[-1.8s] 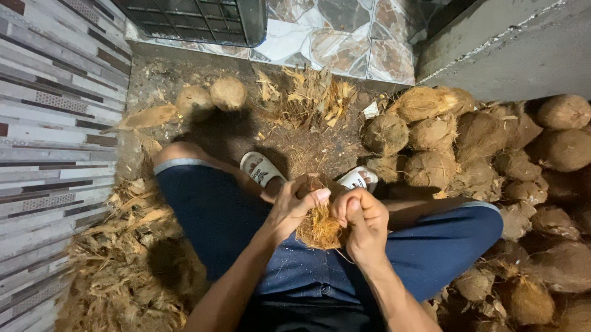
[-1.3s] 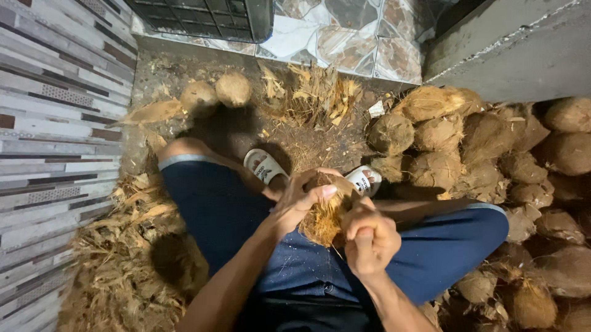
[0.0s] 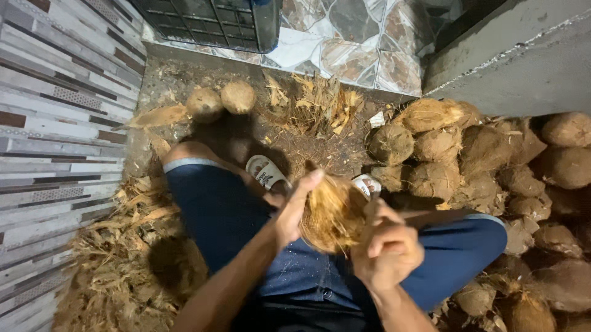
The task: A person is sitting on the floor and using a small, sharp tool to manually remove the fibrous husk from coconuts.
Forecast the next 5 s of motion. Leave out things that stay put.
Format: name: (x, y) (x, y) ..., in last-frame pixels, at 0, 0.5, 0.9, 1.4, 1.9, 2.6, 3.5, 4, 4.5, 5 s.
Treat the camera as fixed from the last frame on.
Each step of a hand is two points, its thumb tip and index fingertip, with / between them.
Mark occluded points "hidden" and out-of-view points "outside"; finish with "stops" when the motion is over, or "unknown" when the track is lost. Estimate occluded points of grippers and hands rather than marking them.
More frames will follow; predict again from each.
partly husked brown coconut: (332, 215) (326, 207) (322, 198) (327, 186) (300, 178) (297, 179) (235, 135) (284, 168) (299, 173) (298, 191)
large tuft of husk fibre: hidden hidden (356, 210) (372, 214) (380, 189) (341, 210) (399, 221) (361, 177) (346, 159) (363, 105)
left hand: (322, 182)/(343, 187) (330, 177)/(333, 161) (308, 159)/(324, 165) (308, 146)/(309, 156) (299, 162)/(280, 147) (278, 163)/(287, 158) (189, 121)/(218, 101) (266, 145)/(277, 142) (293, 162)/(294, 155) (286, 183)/(293, 177)
right hand: (375, 239)/(365, 252) (366, 226)/(334, 206) (399, 195)/(380, 202) (427, 209)/(414, 218) (352, 195)/(369, 164) (325, 208)/(347, 225) (390, 225)/(391, 234) (350, 174)/(350, 183) (348, 163)/(346, 158) (361, 114)/(368, 109)

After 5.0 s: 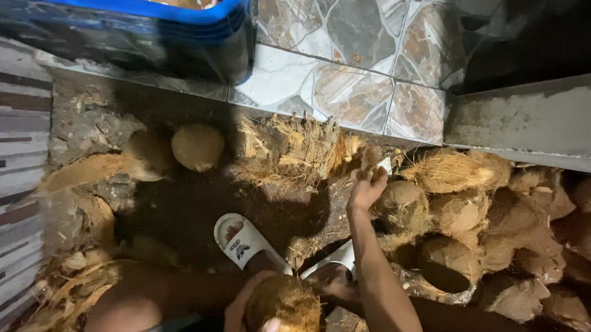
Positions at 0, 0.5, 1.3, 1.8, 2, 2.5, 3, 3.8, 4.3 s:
partly husked brown coconut: (283, 307) (279, 300) outside outside outside outside outside outside outside
large tuft of husk fibre: (368, 160) (351, 142) hidden hidden hidden hidden hidden hidden hidden
left hand: (265, 297)/(275, 277) (265, 296)/(269, 274) outside/(287, 315) outside outside outside outside outside outside
right hand: (365, 173)/(375, 166) (315, 157)/(342, 142) outside/(337, 329) outside outside outside outside outside outside

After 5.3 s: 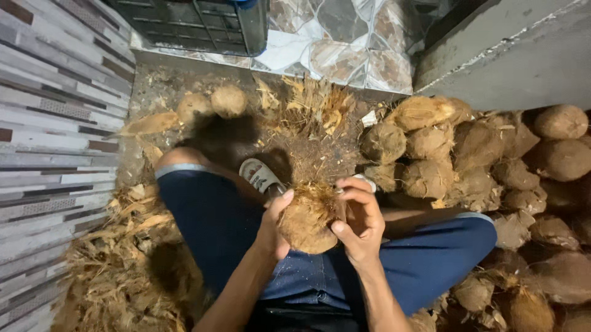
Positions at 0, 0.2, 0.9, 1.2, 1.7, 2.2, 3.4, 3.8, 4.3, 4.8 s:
partly husked brown coconut: (311, 219) (312, 215) (308, 210) (309, 209) (307, 212) (305, 221) (313, 219) (310, 218) (283, 202) (272, 184)
small tuft of husk fibre: hidden hidden hidden hidden hidden hidden (339, 194) (347, 196) (362, 188) (335, 172)
left hand: (306, 190)/(314, 182) (292, 195)/(308, 197) (292, 196)/(308, 192) (293, 197)/(307, 191) (289, 198)/(304, 187) (293, 194)/(307, 180) (294, 204)/(303, 194) (288, 197)/(301, 190) (251, 176)/(276, 169) (247, 161)/(264, 161)
right hand: (331, 223)/(341, 200) (330, 220)/(349, 207) (333, 208)/(346, 205) (327, 206)/(348, 203) (332, 206)/(346, 203) (337, 206)/(342, 208) (350, 200)/(342, 199) (372, 193)/(356, 195) (380, 184)/(366, 182) (333, 173)/(331, 167)

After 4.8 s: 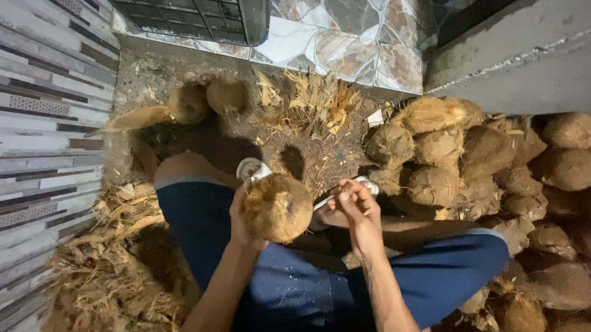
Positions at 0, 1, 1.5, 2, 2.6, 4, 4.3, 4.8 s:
partly husked brown coconut: (278, 207) (289, 224) (291, 203) (294, 170) (324, 219) (315, 246) stops
small tuft of husk fibre: (346, 195) (347, 115) (340, 93) hidden hidden hidden hidden hidden
left hand: (250, 182)/(268, 182) (246, 207)/(253, 227) (268, 213)/(258, 227) (290, 164)/(267, 165) (289, 200)/(319, 190) (300, 225)/(313, 217) (302, 223)/(326, 222) (299, 220)/(324, 219)
right hand: (344, 196)/(342, 188) (337, 117)/(339, 119) (333, 101)/(338, 96) (338, 115)/(336, 106) (324, 261)/(351, 196) (346, 266)/(342, 251) (349, 257)/(344, 252) (342, 260)/(338, 249)

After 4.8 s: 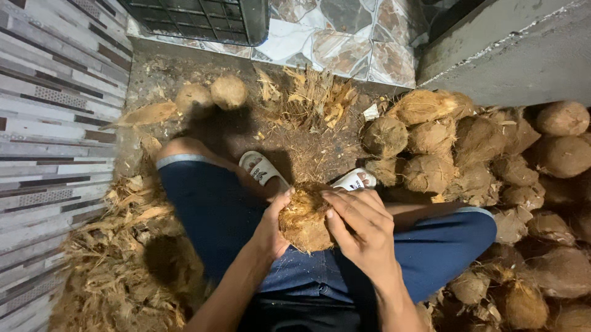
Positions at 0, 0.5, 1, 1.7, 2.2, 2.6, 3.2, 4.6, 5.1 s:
partly husked brown coconut: (308, 218) (308, 218) (310, 220) (310, 222) (307, 220) (277, 188) (279, 178) hidden (278, 172)
small tuft of husk fibre: hidden hidden (325, 200) (329, 202) (382, 182) (357, 172) (329, 163) hidden hidden
left hand: (294, 193)/(318, 194) (292, 195)/(315, 194) (294, 197)/(313, 198) (307, 199)/(314, 200) (289, 195)/(306, 198) (257, 160)/(280, 166) (256, 158)/(277, 161) unknown
right hand: (328, 214)/(324, 204) (326, 217)/(323, 203) (333, 205)/(328, 200) (330, 211)/(324, 201) (365, 189)/(358, 190) (356, 181)/(349, 163) (328, 168)/(325, 160) (316, 82)/(335, 78) (314, 135)/(300, 123)

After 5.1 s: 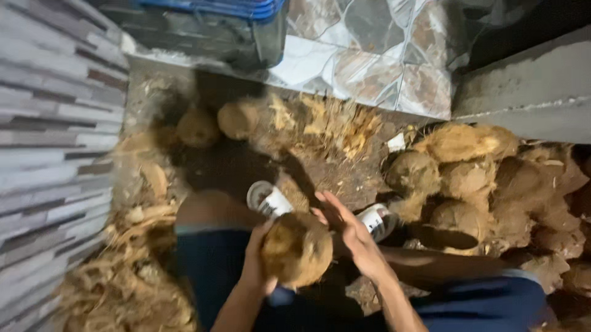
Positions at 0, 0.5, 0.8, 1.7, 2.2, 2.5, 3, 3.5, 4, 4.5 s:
partly husked brown coconut: (296, 250) (334, 318) (346, 330) (341, 326) outside outside (341, 328) (342, 330) outside outside
left hand: (272, 225)/(291, 227) (310, 294)/(318, 266) (318, 282)/(352, 285) (331, 291)/(343, 286) (340, 301)/(356, 305) (341, 302)/(355, 306) (334, 297)/(348, 290) (337, 297)/(346, 288) outside/(350, 321) outside/(357, 308)
right hand: (346, 233)/(326, 195) outside/(368, 295) outside/(386, 322) outside outside outside outside outside outside outside/(491, 330)

